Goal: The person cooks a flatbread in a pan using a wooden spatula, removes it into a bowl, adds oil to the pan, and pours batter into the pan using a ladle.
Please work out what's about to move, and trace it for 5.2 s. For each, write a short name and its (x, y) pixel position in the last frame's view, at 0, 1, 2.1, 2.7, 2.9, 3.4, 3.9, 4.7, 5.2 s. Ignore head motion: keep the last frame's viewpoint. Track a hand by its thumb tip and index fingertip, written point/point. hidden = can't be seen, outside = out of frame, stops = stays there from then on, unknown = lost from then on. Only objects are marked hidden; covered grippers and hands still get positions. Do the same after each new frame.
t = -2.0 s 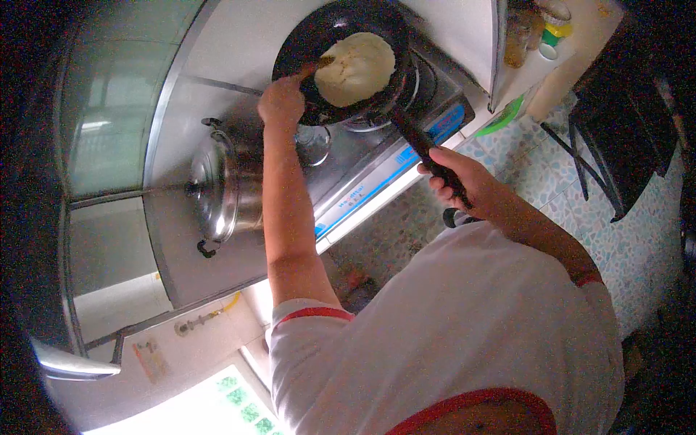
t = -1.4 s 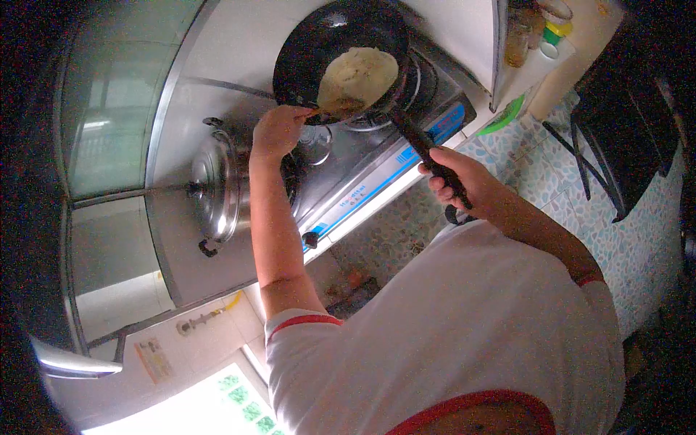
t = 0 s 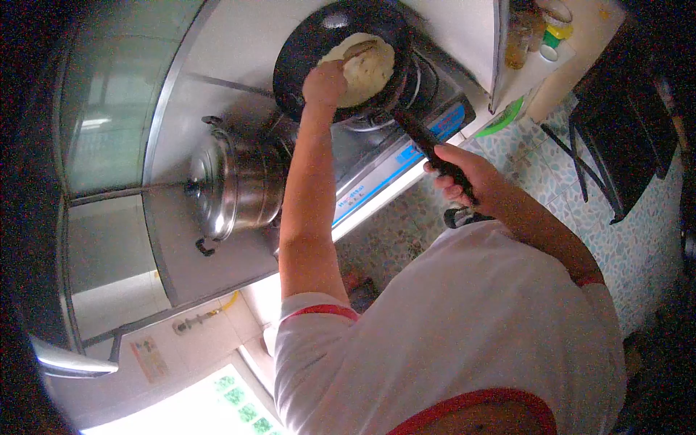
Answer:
black wok with long handle: (343, 62) (345, 69) (347, 60) (347, 59) (347, 60) (349, 59) (347, 62) (370, 66) (370, 63)
wooden spatula: (356, 51) (294, 115) (334, 36) (323, 97) (315, 58) (333, 87) (322, 78) (340, 79) (332, 81)
pale round flatbread: (360, 70) (360, 82) (359, 56) (363, 76) (358, 68) (367, 79) (357, 62) (359, 51) (366, 53)
left hand: (337, 70)/(338, 68) (262, 114)/(263, 113) (325, 59)/(323, 55) (293, 105)/(293, 104) (300, 78)/(302, 74) (302, 102)/(316, 93) (297, 96)/(304, 91) (313, 90)/(313, 85) (307, 91)/(307, 89)
right hand: (440, 148)/(431, 168) (462, 134)/(443, 140) (463, 137)/(444, 135) (462, 134)/(449, 141) (461, 139)/(444, 138) (461, 136)/(444, 135) (462, 136)/(451, 139) (458, 136)/(450, 152) (460, 137)/(445, 141)

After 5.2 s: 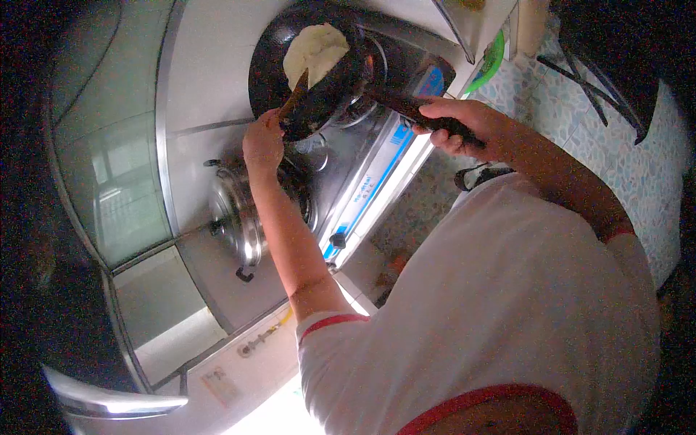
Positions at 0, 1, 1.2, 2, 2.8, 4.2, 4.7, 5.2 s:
black wok with long handle: (308, 72) (298, 72) (293, 77) (284, 76) (286, 79) (290, 82) (305, 70) (307, 71)
wooden spatula: (295, 95) (321, 80) (286, 81) (311, 42) (292, 53) (325, 107) (303, 95) (282, 96)
pale round flatbread: (314, 55) (324, 71) (321, 72) (318, 56) (301, 61) (309, 72) (314, 61) (318, 68)
left hand: (274, 114)/(276, 111) (290, 101)/(293, 94) (267, 110)/(269, 103) (305, 65)/(304, 63) (284, 77)/(284, 72) (307, 136)/(311, 130) (281, 116)/(284, 111) (259, 125)/(263, 119)

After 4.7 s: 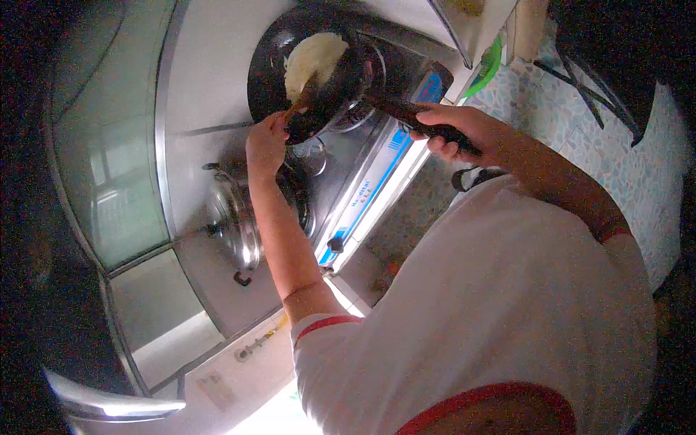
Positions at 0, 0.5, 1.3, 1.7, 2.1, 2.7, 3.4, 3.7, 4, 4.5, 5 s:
black wok with long handle: (307, 74) (308, 75) (289, 75) (282, 71) (281, 75) (283, 77) (288, 84) (286, 86) (282, 84) (281, 79) (281, 87)
wooden spatula: (303, 99) (283, 100) (305, 119) (277, 81) (223, 90) (311, 91) (313, 99) (307, 106) (287, 94) (314, 103) (306, 110)
pale round flatbread: (314, 65) (318, 73) (310, 70) (288, 48) (237, 68) (324, 63) (323, 67) stops
left hand: (281, 120)/(284, 115) (259, 128)/(263, 122) (294, 138)/(286, 138) (281, 83)/(274, 93) (229, 110)/(221, 108) (302, 119)/(305, 114) (303, 125)/(305, 120) (291, 130)/(293, 124) (277, 122)/(281, 114) (301, 130)/(303, 129) (288, 136)/(291, 129)
right hand: (423, 118)/(411, 122) (422, 115)/(413, 121) (422, 115)/(409, 116) (419, 114)/(409, 115) (420, 119)/(408, 121) (420, 115)/(412, 120) (421, 118)/(408, 118) (420, 117)/(406, 119) (419, 113)/(411, 121) (422, 119)/(408, 117) (415, 104)/(401, 123)

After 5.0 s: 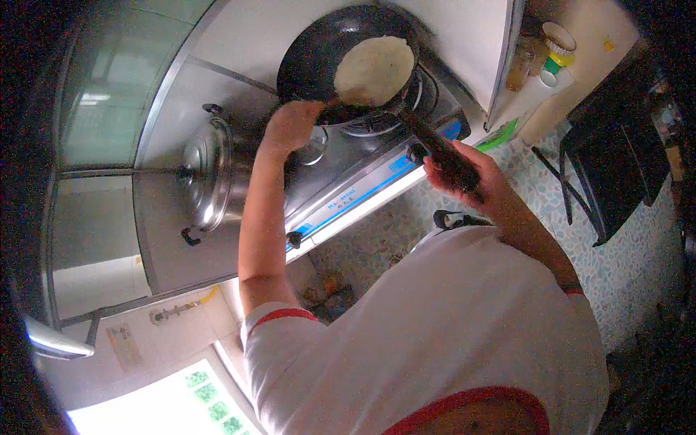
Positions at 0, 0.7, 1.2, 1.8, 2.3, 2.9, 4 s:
wooden spatula: (343, 99) (342, 71) (349, 106) (362, 78) (324, 48) (350, 103) (356, 83)
pale round flatbread: (374, 71) (374, 71) (373, 71) (367, 81) (351, 62) (355, 88) (358, 85)
left hand: (315, 113)/(319, 109) (319, 89)/(322, 85) (321, 119)/(326, 114) (334, 94)/(344, 88) (314, 70)/(312, 68) (319, 116)/(322, 113) (327, 98)/(336, 93)
right hand: (453, 140)/(432, 149) (451, 146)/(435, 137) (450, 146)/(434, 135) (451, 147)/(435, 139) (449, 145)/(432, 141) (451, 147)/(435, 139) (450, 144)/(438, 137)

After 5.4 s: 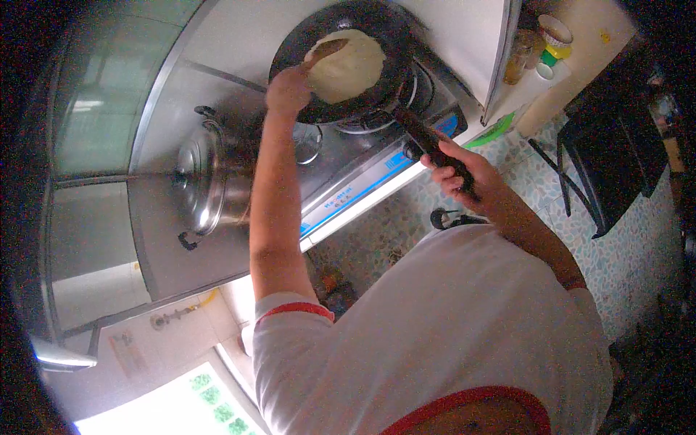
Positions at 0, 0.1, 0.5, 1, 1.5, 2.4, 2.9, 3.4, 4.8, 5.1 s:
wooden spatula: (324, 51) (349, 51) (324, 107) (314, 107) (332, 91) (340, 87) (339, 101) (330, 103) (328, 95) (305, 81)
pale round flatbread: (345, 65) (345, 64) (354, 80) (350, 55) (350, 51) (358, 71) (356, 69) (355, 71) (352, 81) (351, 65)
left hand: (306, 76)/(309, 71) (328, 73)/(328, 69) (294, 111)/(303, 106) (287, 114)/(291, 112) (321, 106)/(315, 94) (311, 105)/(316, 100) (316, 114)/(315, 112) (306, 117)/(306, 114) (300, 112)/(305, 109) (288, 95)/(282, 94)

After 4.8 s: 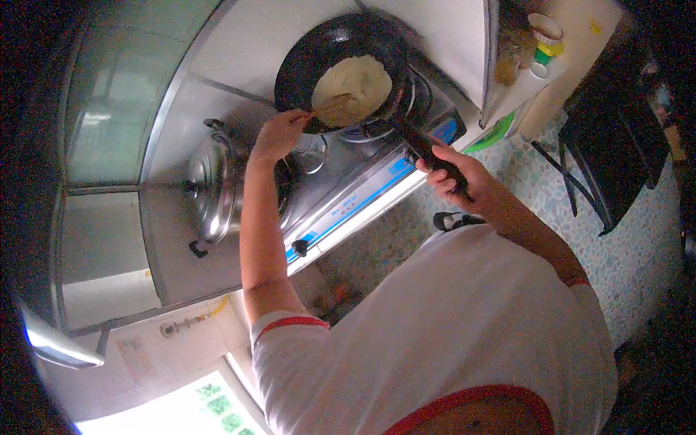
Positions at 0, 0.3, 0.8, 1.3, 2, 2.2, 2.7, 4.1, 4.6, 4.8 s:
wooden spatula: (329, 105) (308, 94) (367, 72) (320, 111) (325, 100) (323, 117) (323, 70) (334, 67) (367, 77) (337, 75)
pale round flatbread: (351, 91) (350, 76) (364, 81) (350, 91) (353, 96) (352, 90) (344, 81) (361, 61) (359, 59) (359, 69)
left hand: (304, 122)/(309, 120) (292, 107)/(287, 106) (348, 92)/(344, 91) (294, 116)/(295, 115) (305, 112)/(308, 108) (295, 126)/(298, 124) (307, 88)/(306, 87) (315, 88)/(319, 86) (348, 97)/(352, 94) (315, 89)/(318, 86)

